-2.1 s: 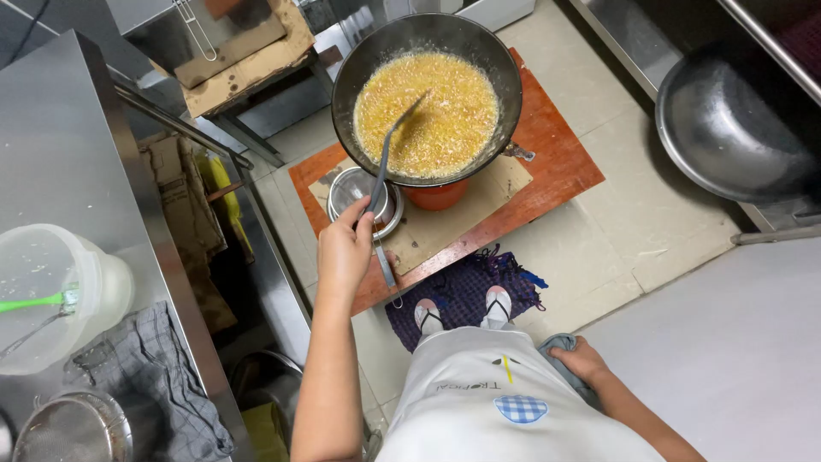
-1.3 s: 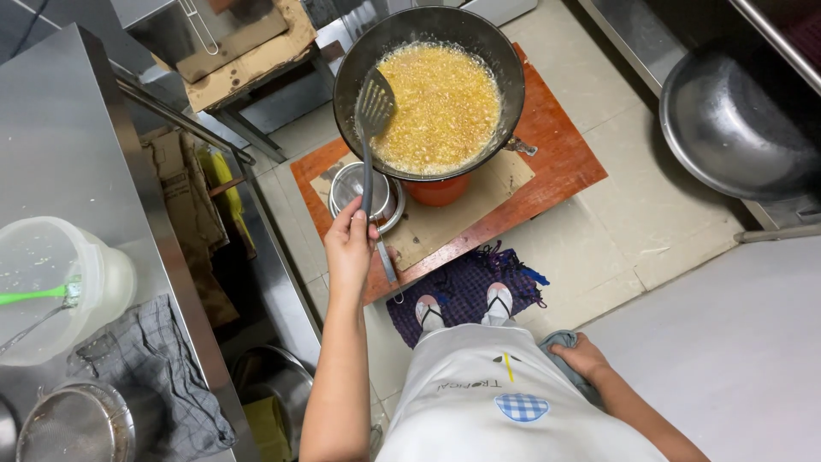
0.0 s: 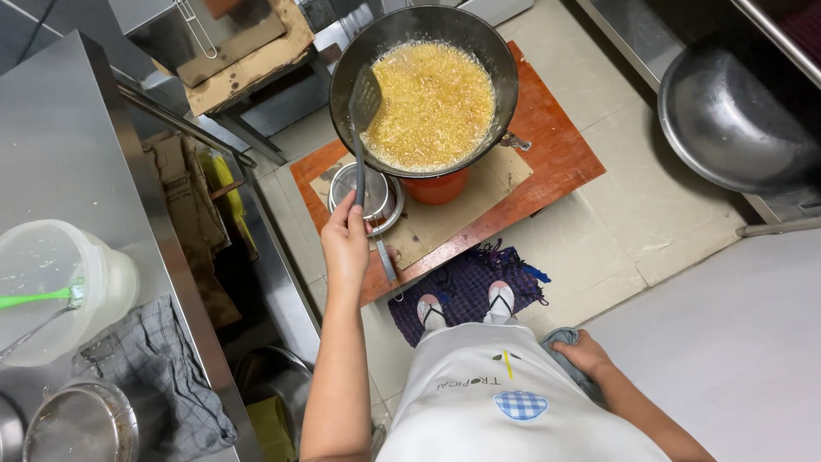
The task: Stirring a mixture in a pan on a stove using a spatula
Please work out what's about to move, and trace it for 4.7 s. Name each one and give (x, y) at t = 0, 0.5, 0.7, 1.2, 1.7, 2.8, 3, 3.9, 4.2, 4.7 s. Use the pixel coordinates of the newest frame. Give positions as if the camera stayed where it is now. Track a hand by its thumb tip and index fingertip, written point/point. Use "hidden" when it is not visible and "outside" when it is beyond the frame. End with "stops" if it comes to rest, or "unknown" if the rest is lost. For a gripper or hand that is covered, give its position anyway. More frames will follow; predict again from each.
grey slotted spatula: (359, 145) (337, 148) (336, 148) (345, 154) (357, 161) (431, 175) (432, 174) (438, 173) stops
grey-blue cloth: (564, 354) (563, 355) (563, 353) (556, 352) (551, 321) (536, 180) (530, 174) (526, 168) (527, 169) (520, 170)
left hand: (355, 209)/(353, 191) (340, 216)/(337, 198) (339, 217)/(337, 200) (342, 224)/(341, 206) (340, 225)/(341, 208) (444, 249)/(438, 230) (445, 254)/(441, 235) (441, 250)/(438, 229) stops
right hand: (550, 343)/(571, 334) (549, 343)/(571, 336) (547, 341)/(569, 335) (540, 339)/(563, 331) (559, 299)/(579, 310) (547, 138)/(552, 145) (535, 135)/(547, 135) (502, 148)/(518, 137) (507, 150)/(523, 143) (506, 144)/(515, 139)

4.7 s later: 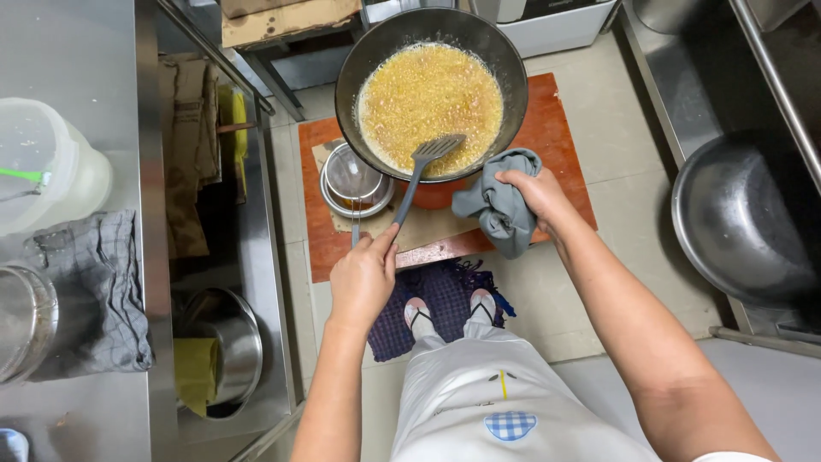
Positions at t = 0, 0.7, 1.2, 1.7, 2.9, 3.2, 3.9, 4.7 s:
grey slotted spatula: (416, 177) (398, 181) (416, 120) (394, 124) (411, 110) (433, 125) (384, 168) (429, 111)
left hand: (394, 249)/(399, 228) (368, 238)/(368, 238) (395, 169)/(395, 167) (368, 173)/(371, 172) (391, 158)/(395, 154) (411, 174)/(416, 168) (349, 198)/(353, 190) (411, 154)/(412, 147)

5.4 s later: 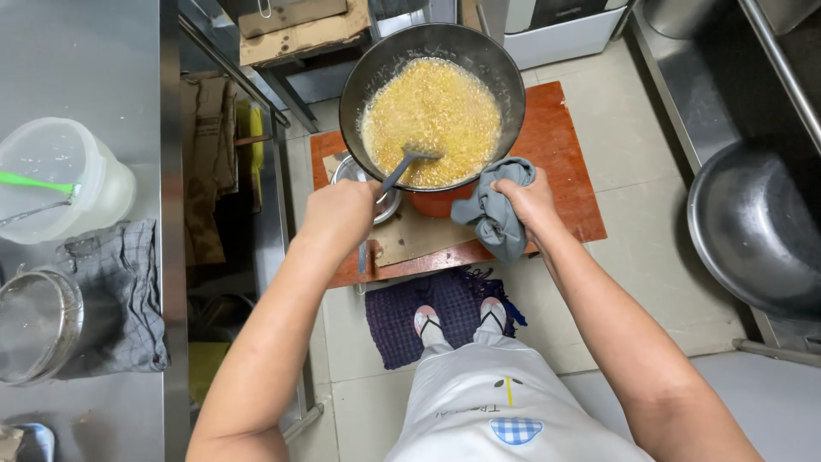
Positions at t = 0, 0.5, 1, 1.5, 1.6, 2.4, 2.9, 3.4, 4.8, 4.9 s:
grey slotted spatula: (399, 169) (380, 180) (412, 155) (408, 163) (424, 161) (404, 165) (414, 165) (423, 164) (427, 161) (434, 150)
left hand: (370, 208)/(374, 207) (345, 206)/(355, 203) (388, 194)/(392, 191) (396, 198)/(399, 204) (410, 196)/(413, 201) (398, 200)/(400, 206) (409, 202)/(411, 207) (415, 203)/(417, 207) (419, 201)/(422, 206) (419, 191)/(422, 190)
right hand: (489, 182)/(512, 172) (491, 182)/(516, 170) (488, 180)/(519, 161) (489, 183)/(530, 159) (490, 184)/(530, 159) (490, 182)/(513, 162) (489, 184)/(534, 159) (489, 185)/(532, 160) (489, 184)/(538, 158) (489, 183)/(539, 158)

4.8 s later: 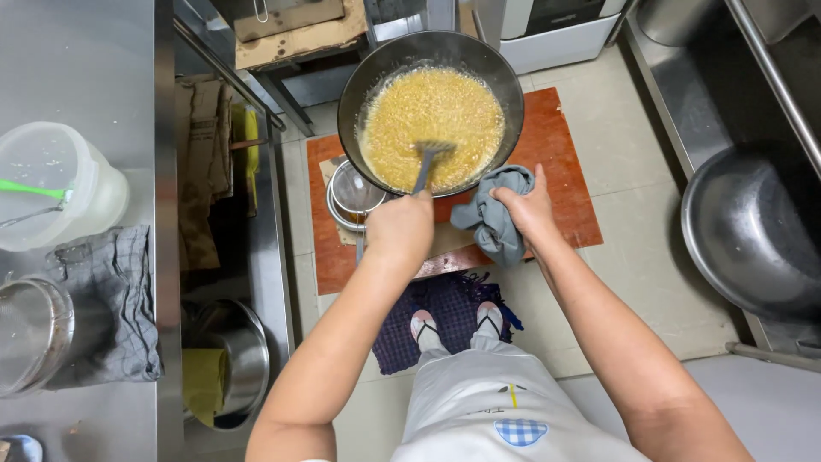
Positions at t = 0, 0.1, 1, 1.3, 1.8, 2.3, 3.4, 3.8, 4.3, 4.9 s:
grey slotted spatula: (425, 168) (432, 157) (423, 153) (376, 167) (403, 155) (418, 119) (371, 181) (420, 173) (419, 118) (393, 154)
left hand: (417, 209)/(420, 213) (417, 198)/(419, 198) (412, 196)/(416, 197) (346, 202)/(349, 200) (377, 195)/(384, 190) (401, 164)/(406, 153) (331, 206)/(338, 195) (393, 205)/(398, 196) (404, 152)/(408, 143) (373, 204)/(376, 199)

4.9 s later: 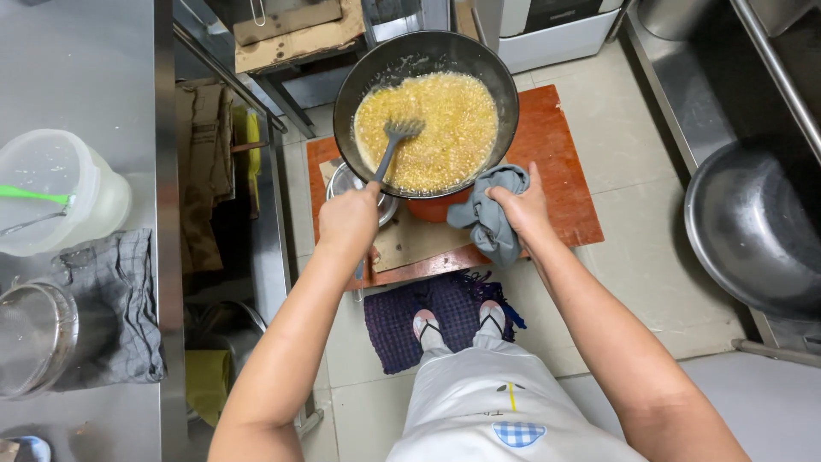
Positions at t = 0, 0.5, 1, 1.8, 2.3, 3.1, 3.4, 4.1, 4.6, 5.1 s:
grey slotted spatula: (389, 154) (359, 174) (393, 163) (417, 133) (401, 185) (422, 159) (414, 117) (400, 163) (371, 187) (367, 159)
left hand: (369, 205)/(372, 200) (320, 212)/(328, 206) (364, 205)/(371, 196) (400, 181)/(406, 174) (373, 224)/(378, 218) (394, 195)/(399, 186) (397, 155)/(400, 146) (376, 210)/(381, 206) (332, 219)/(341, 214) (339, 196)/(348, 185)

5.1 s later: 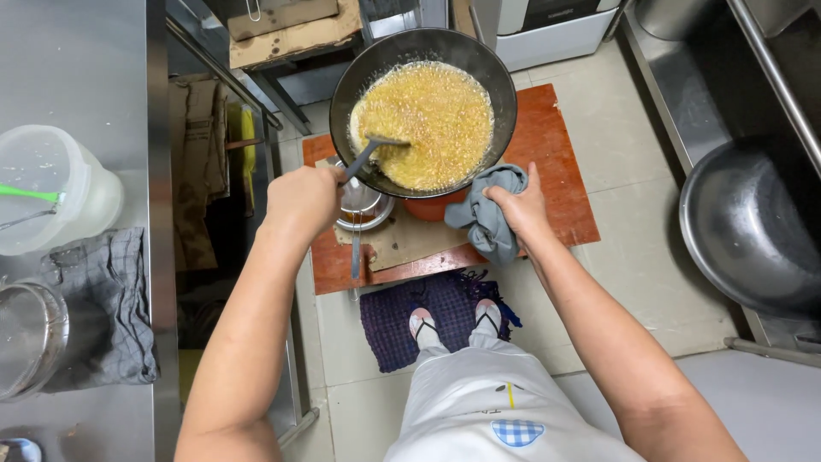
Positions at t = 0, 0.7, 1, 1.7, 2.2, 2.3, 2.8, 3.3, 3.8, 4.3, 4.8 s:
grey slotted spatula: (363, 157) (412, 126) (394, 157) (372, 190) (409, 139) (410, 126) (428, 139) (402, 182) (373, 186) (412, 125) (386, 143)
left hand: (335, 194)/(344, 184) (389, 173)/(395, 162) (366, 205)/(371, 193) (332, 216)/(343, 209) (386, 184)/(390, 178) (386, 171)/(393, 162) (416, 184)/(417, 175) (369, 217)/(378, 206) (337, 218)/(349, 210) (392, 166)/(397, 156) (361, 188)/(369, 179)

